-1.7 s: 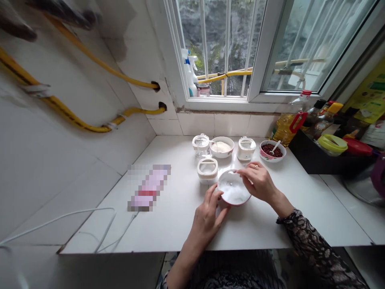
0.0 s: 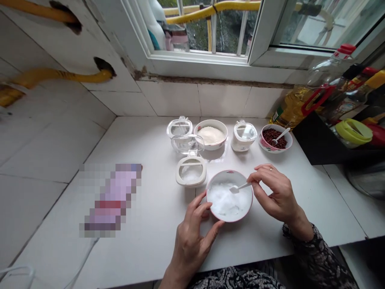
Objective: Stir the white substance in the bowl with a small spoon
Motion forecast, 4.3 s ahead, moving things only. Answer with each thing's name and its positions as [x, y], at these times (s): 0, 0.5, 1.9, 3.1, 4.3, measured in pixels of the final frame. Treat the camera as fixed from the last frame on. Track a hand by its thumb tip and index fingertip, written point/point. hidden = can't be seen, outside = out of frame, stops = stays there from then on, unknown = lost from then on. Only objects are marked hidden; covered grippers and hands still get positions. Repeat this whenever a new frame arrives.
small white plastic spoon: [242, 187] [242, 182] [210, 169] [239, 181] [232, 175]
right hand: [255, 182]/[247, 187] [253, 176]/[247, 180] [229, 177]/[220, 173] [251, 171]/[245, 175] [245, 164]/[241, 166]

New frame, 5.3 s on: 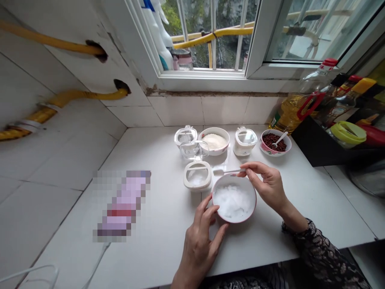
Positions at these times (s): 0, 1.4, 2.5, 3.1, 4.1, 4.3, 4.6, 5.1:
small white plastic spoon: [229, 172] [239, 183] [206, 182] [235, 177] [231, 184] stops
right hand: [246, 170]/[240, 169] [250, 172]/[246, 177] [225, 186]/[213, 188] [246, 168]/[242, 170] [239, 177]/[232, 182] [240, 177]/[233, 181] [243, 173]/[238, 177] [241, 176]/[235, 180]

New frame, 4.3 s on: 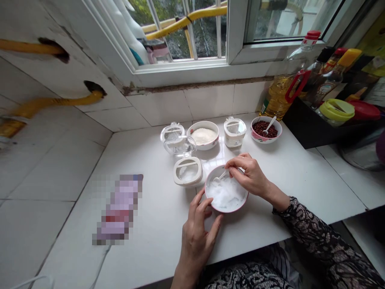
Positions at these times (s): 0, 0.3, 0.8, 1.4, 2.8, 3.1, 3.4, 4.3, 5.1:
small white plastic spoon: [223, 175] [224, 174] [222, 173] [223, 174] [226, 171] [223, 175] [225, 173] [224, 175] [200, 170]
right hand: [231, 167]/[225, 172] [234, 163]/[230, 168] [231, 166]/[226, 171] [231, 167]/[225, 172] [236, 164]/[231, 169] [230, 169]/[226, 174] [233, 165]/[229, 170] [234, 165]/[231, 169] [216, 172]/[209, 173]

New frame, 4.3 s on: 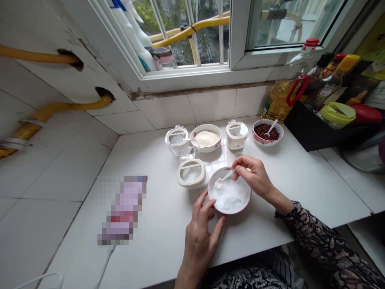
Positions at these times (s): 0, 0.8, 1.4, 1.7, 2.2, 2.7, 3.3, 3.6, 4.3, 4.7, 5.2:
small white plastic spoon: [227, 177] [203, 171] [233, 172] [230, 177] [230, 176] [228, 176] [204, 173] [217, 168] [224, 178] stops
right hand: [237, 167]/[234, 171] [219, 174]/[212, 175] [241, 165]/[238, 169] [236, 170]/[232, 175] [236, 170]/[232, 174] [237, 167]/[235, 170] [219, 177]/[210, 180] [232, 166]/[226, 168] [233, 171]/[229, 177] [232, 175]/[228, 181] [234, 171]/[230, 177]

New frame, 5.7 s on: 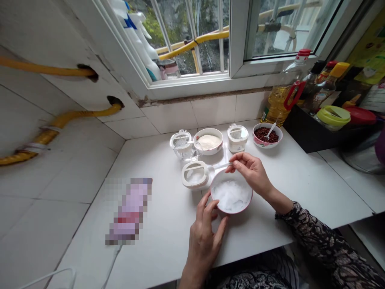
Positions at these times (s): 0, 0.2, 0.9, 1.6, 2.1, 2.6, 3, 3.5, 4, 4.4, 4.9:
small white plastic spoon: [221, 166] [206, 173] [230, 180] [229, 180] [229, 173] [205, 174] [230, 176] [228, 178] [227, 175] [211, 168] [227, 171]
right hand: [232, 161]/[230, 162] [220, 174]/[213, 176] [235, 174]/[232, 178] [234, 174]/[231, 178] [239, 164]/[237, 165] [222, 176]/[212, 179] [237, 171]/[233, 175] [236, 171]/[232, 176] [236, 166]/[235, 167] [225, 169]/[220, 169] [238, 166]/[232, 169]

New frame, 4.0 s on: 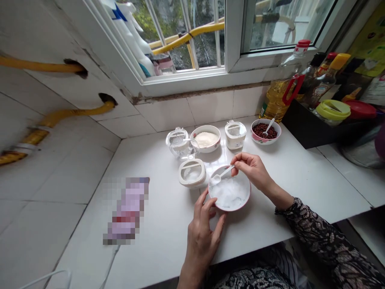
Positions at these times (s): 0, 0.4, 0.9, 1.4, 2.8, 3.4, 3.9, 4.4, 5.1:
small white plastic spoon: [225, 173] [208, 166] [225, 169] [226, 176] [210, 167] [233, 176] [226, 177] [227, 175] [207, 161]
right hand: [234, 163]/[232, 165] [222, 167]/[218, 166] [235, 163]/[229, 166] [233, 171]/[228, 173] [227, 167]/[218, 169] [237, 167]/[233, 171] [231, 170]/[226, 174] [234, 166]/[230, 170] [220, 160]/[213, 160]

